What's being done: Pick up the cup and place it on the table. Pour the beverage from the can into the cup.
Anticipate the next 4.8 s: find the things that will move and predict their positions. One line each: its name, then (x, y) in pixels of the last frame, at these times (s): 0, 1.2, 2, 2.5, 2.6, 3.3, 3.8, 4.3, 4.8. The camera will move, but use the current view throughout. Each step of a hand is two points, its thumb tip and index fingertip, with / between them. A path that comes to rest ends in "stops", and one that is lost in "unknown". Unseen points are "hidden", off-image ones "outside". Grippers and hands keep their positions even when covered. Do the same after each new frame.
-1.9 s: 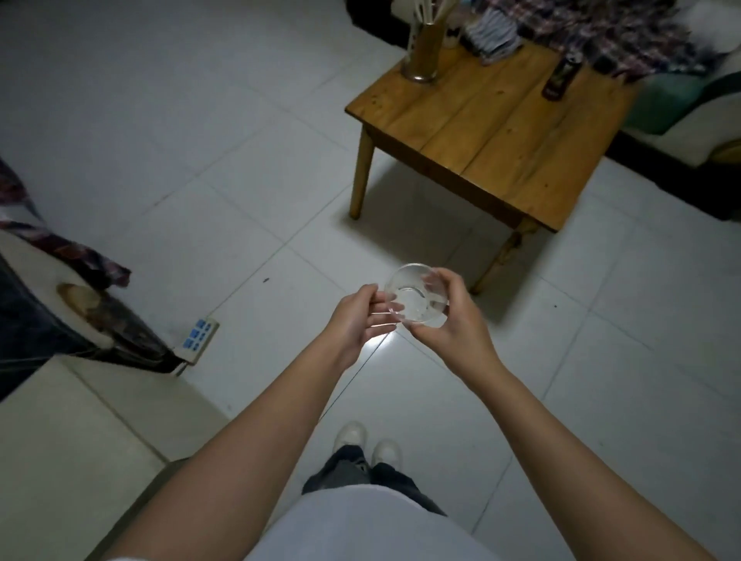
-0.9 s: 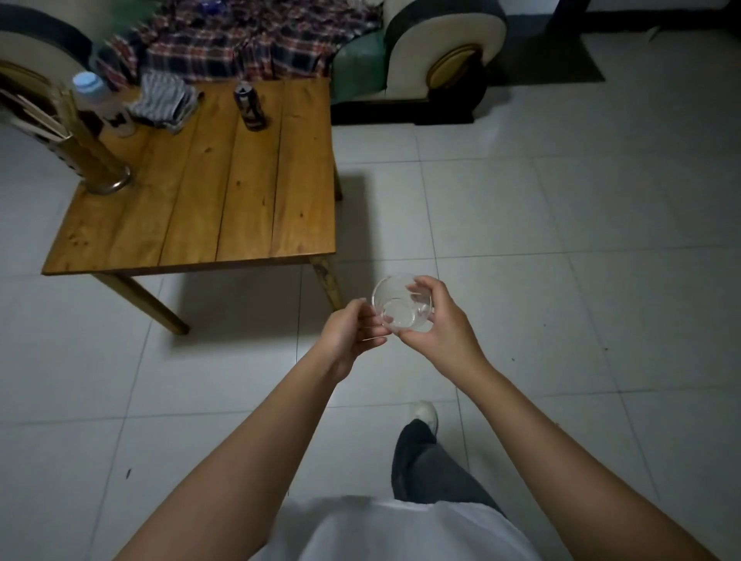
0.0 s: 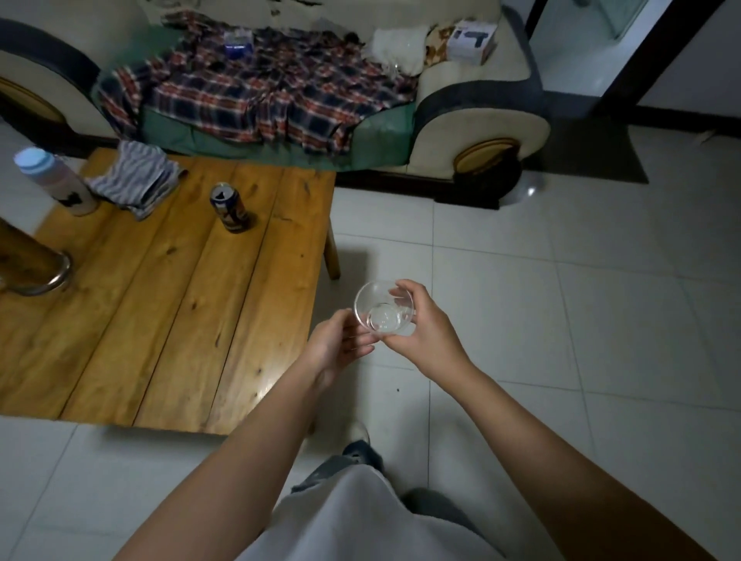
clear plastic cup: (384, 309) (239, 202) (228, 250) (229, 251) (229, 251) (228, 251) (210, 241) (159, 196) (144, 167)
blue beverage can: (229, 207) (229, 207) (229, 207) (229, 207) (229, 207) (228, 206) (221, 192) (176, 123) (142, 71)
left hand: (355, 316)/(373, 321) (231, 229)/(239, 220) (222, 265)/(222, 255) (229, 269)/(222, 259) (234, 269)/(225, 265) (246, 241)/(210, 257) (227, 234)/(194, 240) (181, 188)/(132, 192) (167, 163)/(104, 161)
right hand: (373, 334)/(393, 284) (253, 211)/(226, 190) (238, 257)/(217, 242) (252, 244)/(227, 230) (259, 235)/(240, 227) (238, 222)/(222, 196) (225, 211)/(214, 186) (184, 151)/(162, 113) (171, 105)/(111, 52)

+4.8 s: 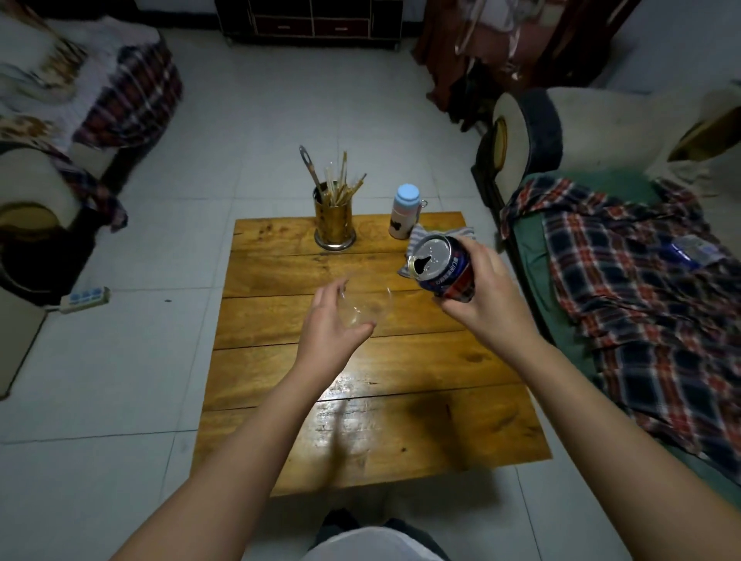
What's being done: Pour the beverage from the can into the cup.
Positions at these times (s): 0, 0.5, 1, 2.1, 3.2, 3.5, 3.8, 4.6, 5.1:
clear plastic cup: (364, 301) (383, 287) (384, 286) (382, 280) (373, 275) (371, 276) (370, 278) (376, 278) (378, 281)
blue beverage can: (443, 267) (453, 246) (451, 238) (454, 223) (449, 214) (448, 215) (444, 216) (447, 218) (451, 218)
left hand: (375, 319)/(351, 272) (395, 307)/(368, 259) (399, 306)/(371, 259) (397, 298)/(366, 256) (389, 294)/(357, 251) (387, 295)/(355, 252) (387, 296)/(354, 252) (393, 297)/(361, 254) (396, 297)/(363, 254)
right hand: (431, 300)/(448, 235) (453, 277)/(457, 209) (453, 269)/(449, 201) (456, 252)/(440, 188) (452, 247)/(435, 183) stops

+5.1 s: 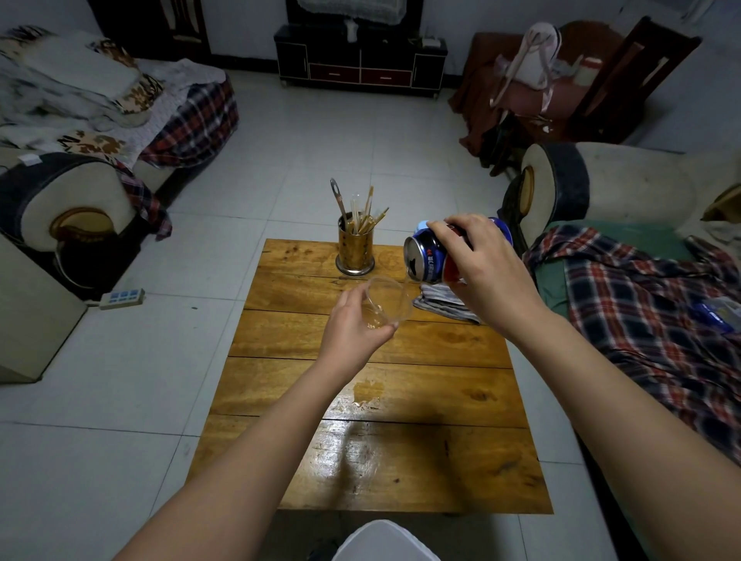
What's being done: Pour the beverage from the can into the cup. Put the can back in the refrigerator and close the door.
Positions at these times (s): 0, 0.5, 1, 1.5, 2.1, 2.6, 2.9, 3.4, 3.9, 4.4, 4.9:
clear plastic cup: (383, 303) (384, 304) (386, 304) (386, 306) (380, 305) (370, 305) (361, 310) (353, 333) (352, 345) stops
blue beverage can: (452, 251) (450, 252) (448, 253) (443, 256) (432, 263) (432, 269) (434, 285) (422, 312) (414, 326) (412, 327) (411, 306)
left hand: (398, 320)/(372, 277) (399, 321)/(375, 278) (399, 322)/(375, 282) (398, 325)/(372, 280) (392, 320)/(367, 279) (385, 317)/(362, 281) (376, 318)/(351, 287) (364, 341)/(345, 318) (361, 351)/(343, 330) (356, 356)/(340, 335) (339, 333)/(339, 330)
right hand: (455, 279)/(437, 223) (456, 282)/(436, 226) (450, 289)/(432, 228) (449, 290)/(427, 233) (435, 291)/(417, 238) (415, 292)/(439, 241) (410, 302)/(447, 263) (403, 324)/(437, 296) (396, 338)/(427, 314) (395, 340)/(426, 314) (390, 320)/(424, 287)

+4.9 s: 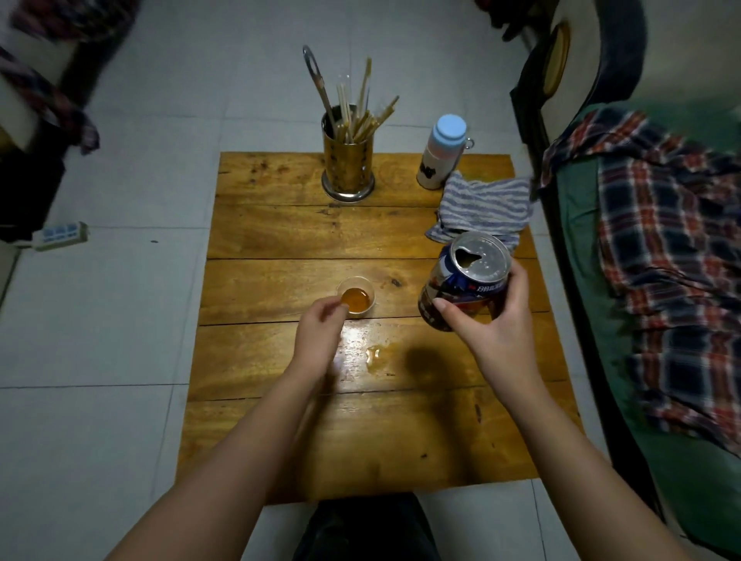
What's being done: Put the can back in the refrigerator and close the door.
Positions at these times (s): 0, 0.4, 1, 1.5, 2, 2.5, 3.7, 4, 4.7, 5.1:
blue beverage can: (464, 281) (464, 304) (479, 427) outside outside hidden hidden hidden hidden hidden
left hand: (345, 305)/(344, 297) (381, 312)/(413, 324) (377, 426)/(421, 425) outside outside outside unknown
right hand: (432, 306)/(485, 249) (430, 345)/(483, 266) (451, 482)/(487, 369) outside outside unknown

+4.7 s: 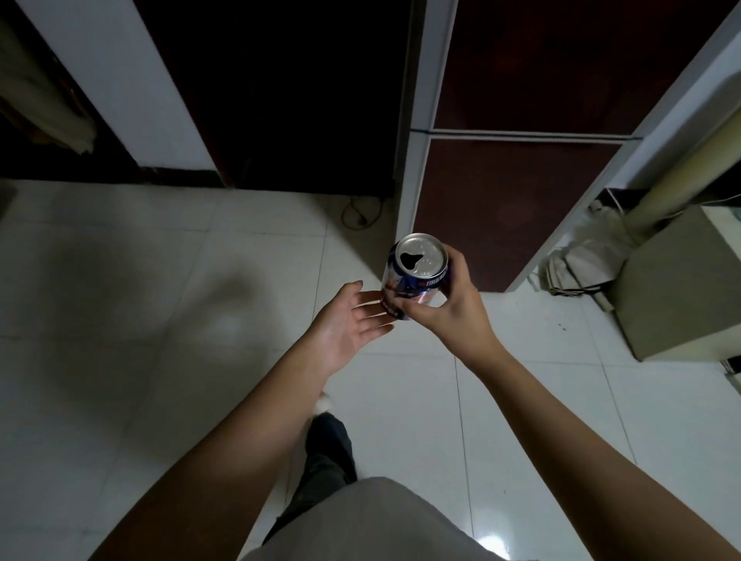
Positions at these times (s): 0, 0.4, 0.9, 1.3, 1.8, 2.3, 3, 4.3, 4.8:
blue beverage can: (415, 274) (358, 167) (365, 115) (376, 94) (403, 92) (423, 85) (435, 71) (445, 116) (460, 131)
maroon upper refrigerator door: (562, 67) (562, 67) (562, 67) (562, 67) (562, 67) (562, 67) (582, 31) (576, 39) (581, 42)
left hand: (364, 284)/(386, 295) (327, 187)/(342, 198) (337, 135)/(349, 143) (351, 114)/(359, 119) (386, 109)/(388, 114) (404, 108)/(406, 116) (426, 77)/(423, 84) (438, 130)/(442, 132) (447, 135)/(464, 114)
right hand: (394, 302)/(426, 246) (341, 187)/(371, 147) (347, 131)/(376, 100) (358, 105)/(387, 82) (383, 100)/(421, 81) (401, 90)/(445, 74) (412, 80)/(456, 59) (424, 126)/(468, 101) (437, 137)/(487, 118)

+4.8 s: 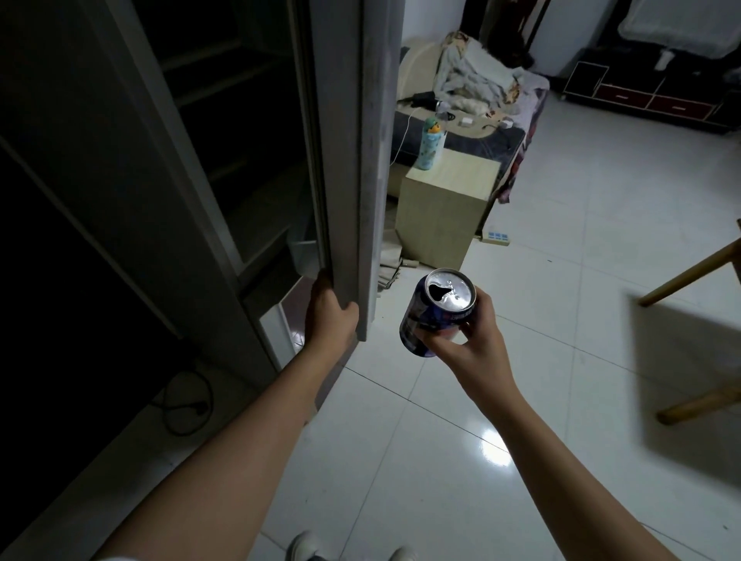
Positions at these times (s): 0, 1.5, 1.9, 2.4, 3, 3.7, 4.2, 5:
blue beverage can: (437, 311) (632, 270) (661, 241) (681, 205) (670, 180) (553, 206) (457, 209) (331, 132)
maroon upper refrigerator door: (359, 156) (487, 116) (491, 104) (477, 99) (464, 99) (469, 112) stops
left hand: (352, 304)/(335, 273) (544, 263)/(545, 232) (580, 239)/(575, 209) (596, 209)/(582, 184) (590, 197)/(580, 187) (479, 240)/(507, 240) (409, 245)/(425, 244) (300, 167)/(315, 166)
right hand: (419, 333)/(448, 284) (609, 283)/(649, 252) (639, 251)/(677, 224) (667, 218)/(689, 188) (659, 196)/(673, 163) (554, 225)/(544, 186) (460, 229)/(449, 185) (329, 146)/(322, 112)

